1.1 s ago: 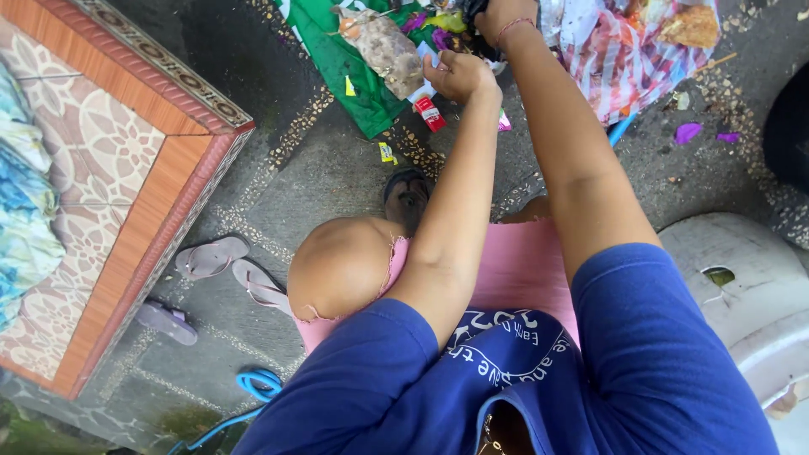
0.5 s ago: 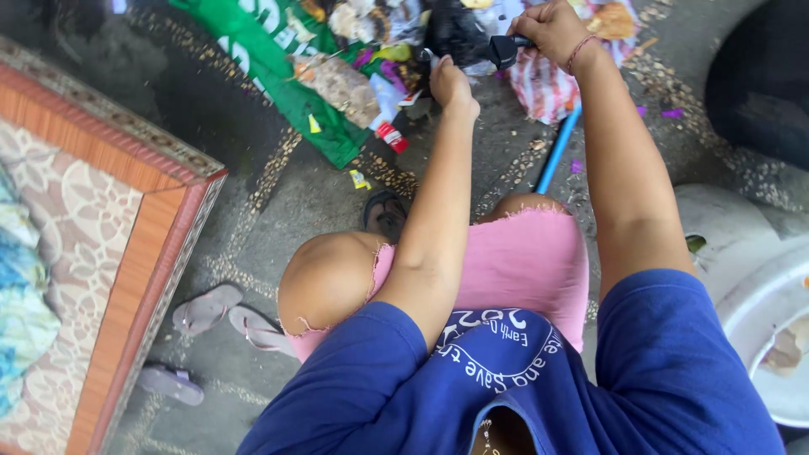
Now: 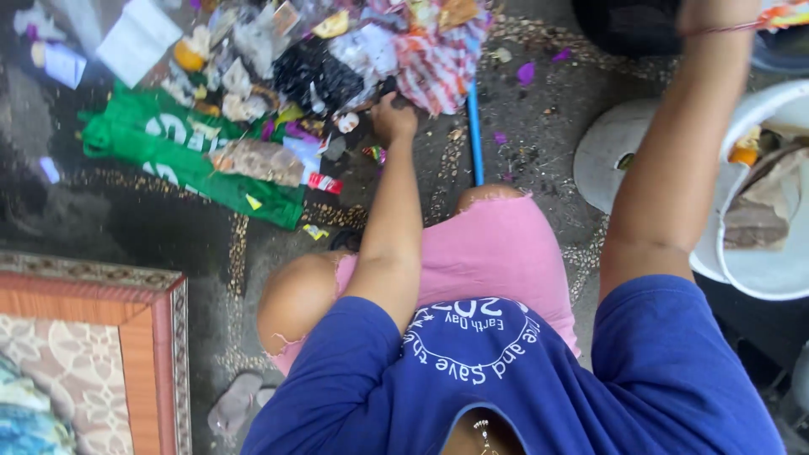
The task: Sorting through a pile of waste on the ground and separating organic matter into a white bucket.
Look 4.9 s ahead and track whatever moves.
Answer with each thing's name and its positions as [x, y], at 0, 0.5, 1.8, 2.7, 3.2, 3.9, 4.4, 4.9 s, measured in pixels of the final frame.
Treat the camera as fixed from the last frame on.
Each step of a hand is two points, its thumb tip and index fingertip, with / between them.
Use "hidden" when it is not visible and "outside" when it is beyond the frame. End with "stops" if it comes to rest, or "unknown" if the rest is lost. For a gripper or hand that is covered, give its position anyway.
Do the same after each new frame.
red and white striped plastic bag: [432, 58] [432, 58] [432, 80] [435, 96] [430, 85] [420, 62] [516, 112] [701, 279]
golden-brown food scrap: [458, 11] [458, 11] hidden hidden [466, 66] [460, 83] [685, 168] hidden
left hand: [404, 105]/[392, 90] [406, 85]/[396, 73] [400, 90]/[395, 89] [382, 84]/[380, 86] unknown

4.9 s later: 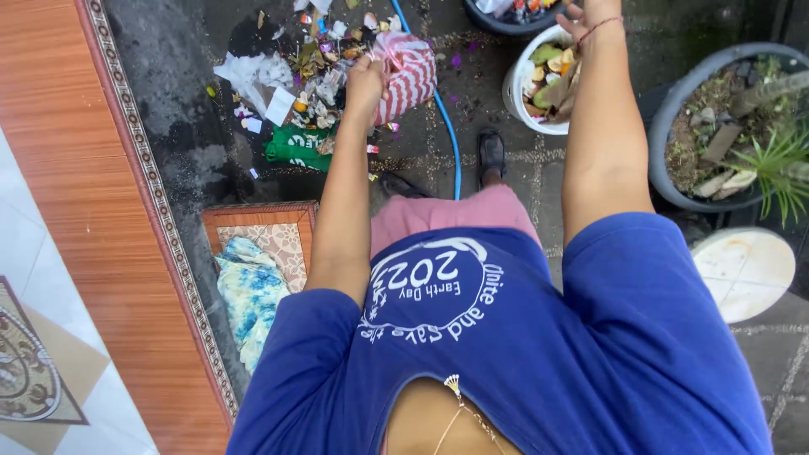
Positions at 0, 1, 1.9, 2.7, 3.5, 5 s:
red and white striped plastic bag: [404, 73] [461, 23] outside outside [434, 46] [411, 72]
left hand: [381, 58]/[388, 64] [450, 26]/[443, 16] outside outside [425, 33]/[437, 32] [396, 60]/[399, 75]
right hand: outside [567, 99]/[570, 95] [543, 46]/[540, 42] [525, 44]/[521, 27] [444, 47]/[440, 48] [402, 82]/[412, 73]

